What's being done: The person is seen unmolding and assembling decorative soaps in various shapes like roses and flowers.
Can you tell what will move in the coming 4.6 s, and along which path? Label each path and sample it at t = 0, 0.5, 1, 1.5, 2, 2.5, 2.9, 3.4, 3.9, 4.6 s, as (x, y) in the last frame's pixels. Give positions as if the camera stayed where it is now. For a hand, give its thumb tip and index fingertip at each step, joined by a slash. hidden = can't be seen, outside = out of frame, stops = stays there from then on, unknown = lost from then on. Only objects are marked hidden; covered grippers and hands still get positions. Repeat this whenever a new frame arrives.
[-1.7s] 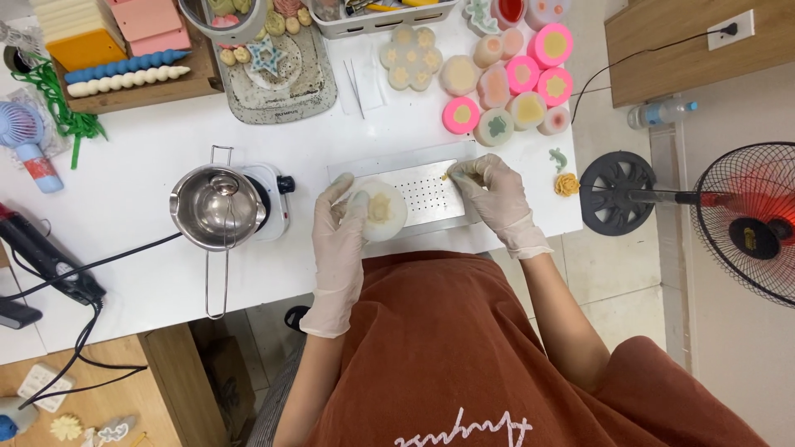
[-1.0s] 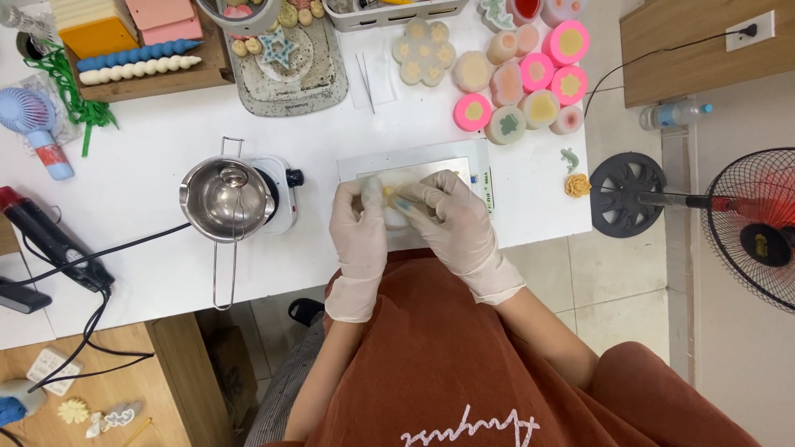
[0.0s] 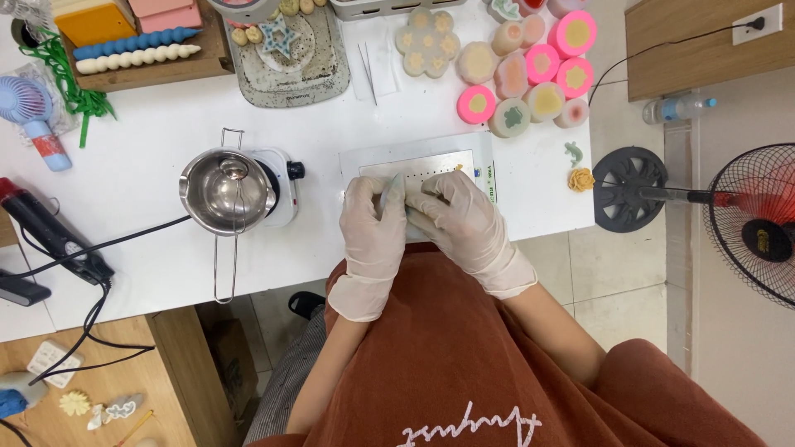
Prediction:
round white silicone flower mold: (409, 207) (375, 193) (406, 190) (428, 203) (400, 198) (405, 208) (403, 208) (415, 208) (413, 216) (415, 217)
left hand: (400, 184)/(390, 196) (360, 190)/(355, 179) (400, 208)/(378, 171) (410, 197)/(379, 176) (382, 188)/(385, 178) (392, 195)/(391, 189) (382, 192)/(379, 194) (396, 191)/(394, 184) (395, 195)/(395, 206) (399, 192)/(400, 210)
right hand: (412, 217)/(406, 190) (467, 190)/(475, 178) (464, 182)/(471, 171) (440, 194)/(447, 153) (411, 211)/(412, 190) (408, 221)/(406, 196) (434, 205)/(441, 186) (431, 207)/(437, 186) (410, 228)/(412, 205) (418, 220)/(423, 204)

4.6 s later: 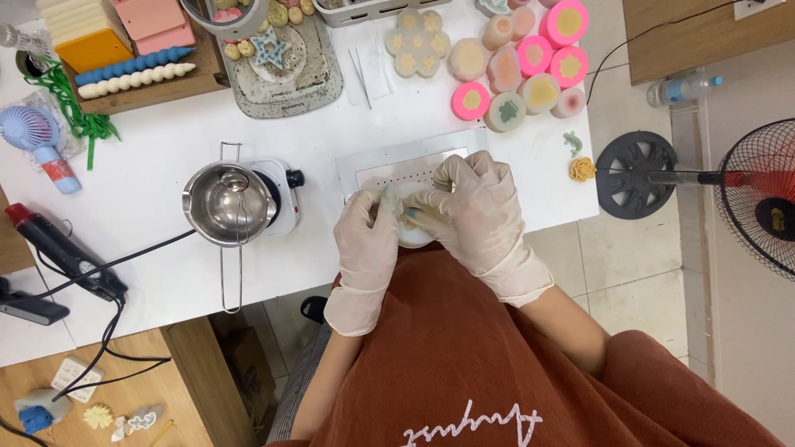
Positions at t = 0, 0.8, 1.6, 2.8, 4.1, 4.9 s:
round white silicone flower mold: (412, 215) (417, 232) (414, 227) (401, 222) (404, 219) (401, 209)
left hand: (394, 192)/(397, 209) (406, 202)/(403, 216) (405, 196)/(399, 205) (389, 196)/(386, 204) (392, 197)/(388, 205) (384, 199)/(370, 188)
right hand: (415, 217)/(418, 202) (423, 229)/(418, 210) (421, 217)/(422, 210) (461, 176)/(465, 163) (462, 174)/(468, 162) (459, 181)/(463, 161)

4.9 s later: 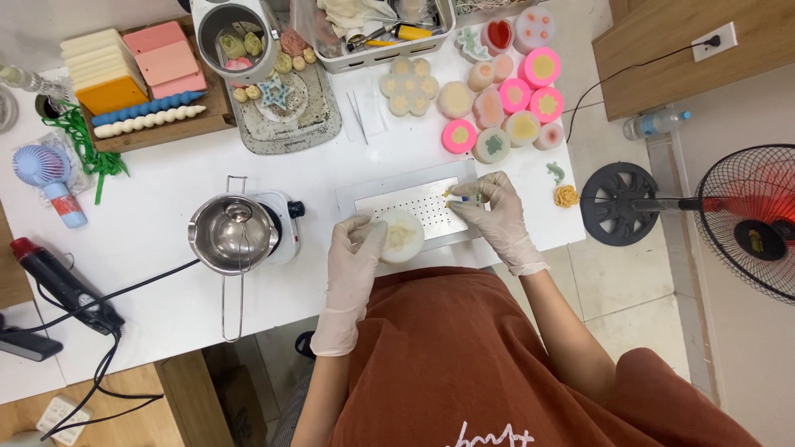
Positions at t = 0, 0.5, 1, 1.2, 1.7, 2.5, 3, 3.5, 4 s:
round white silicone flower mold: (397, 236) (371, 238) (329, 264) (324, 262) (329, 257) (291, 258) (276, 265) (304, 243) (316, 227)
left hand: (382, 226)/(368, 217) (347, 245)/(357, 214) (312, 256)/(322, 239) (309, 256)/(316, 240) (312, 251)/(314, 227) (271, 244)/(286, 237) (258, 259)/(260, 235) (268, 243)/(282, 217) (290, 214)/(306, 202)
right hand: (451, 208)/(454, 190) (459, 191)/(446, 202) (481, 180)/(462, 185) (456, 205)/(452, 189) (430, 204)/(431, 184) (294, 276)/(283, 257) (283, 288)/(273, 274) (302, 285)/(308, 249) (332, 260)/(313, 225)

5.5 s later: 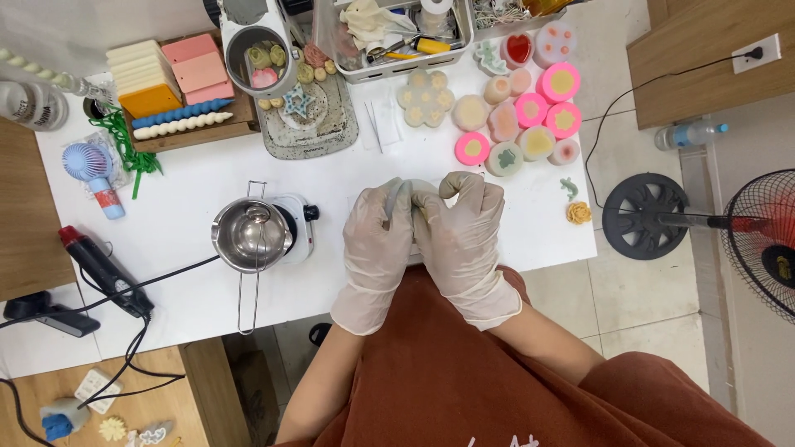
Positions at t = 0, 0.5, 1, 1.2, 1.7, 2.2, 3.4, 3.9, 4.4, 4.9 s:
round white silicone flower mold: (416, 209) (393, 214) (377, 224) (382, 228) (387, 228) (387, 229) (374, 212) (414, 209) (410, 207) (416, 210)
left hand: (407, 193)/(400, 182) (377, 194)/(371, 190) (361, 206)/(356, 201) (367, 209)/(361, 205) (372, 211)/(366, 206) (371, 212)/(367, 210) (361, 210)/(355, 190) (413, 226)/(396, 199) (396, 214)/(391, 201) (422, 228)/(397, 206)
right hand: (422, 212)/(421, 192) (461, 195)/(473, 185) (465, 214)/(471, 200) (464, 214)/(466, 202) (455, 219)/(467, 204) (457, 215)/(465, 205) (477, 217)/(473, 217) (437, 203)/(429, 185) (434, 200)/(423, 190) (437, 204)/(443, 187)

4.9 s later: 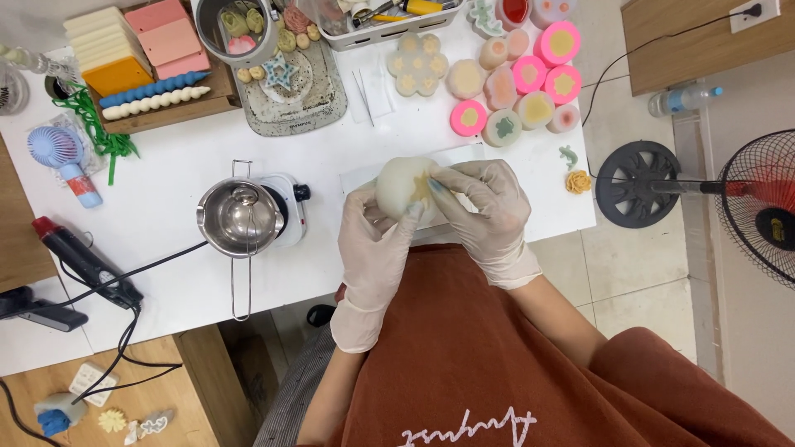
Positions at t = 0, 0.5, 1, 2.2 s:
round white silicone flower mold: (411, 190) (415, 198) (373, 203) (379, 208)
left hand: (418, 209)/(391, 187) (413, 215)/(391, 191) (353, 212)/(358, 197) (363, 214)/(366, 201)
right hand: (434, 184)/(440, 165) (455, 185)/(468, 178) (469, 186)/(472, 182) (480, 177)/(468, 167)

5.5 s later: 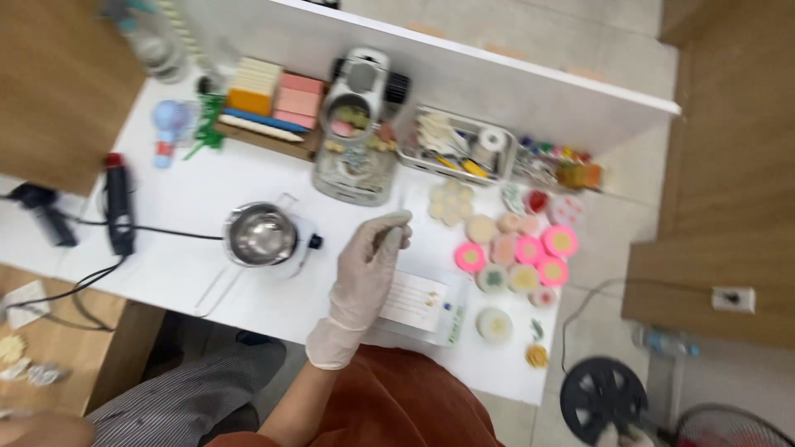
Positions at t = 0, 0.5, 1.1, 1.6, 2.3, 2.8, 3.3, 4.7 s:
left hand: (400, 236)/(406, 219) (473, 271)/(473, 255) (474, 296)/(474, 275) (469, 296)/(473, 283) (468, 294)/(468, 281) (467, 299)/(472, 282) (468, 297)/(473, 284) (466, 290)/(470, 282)

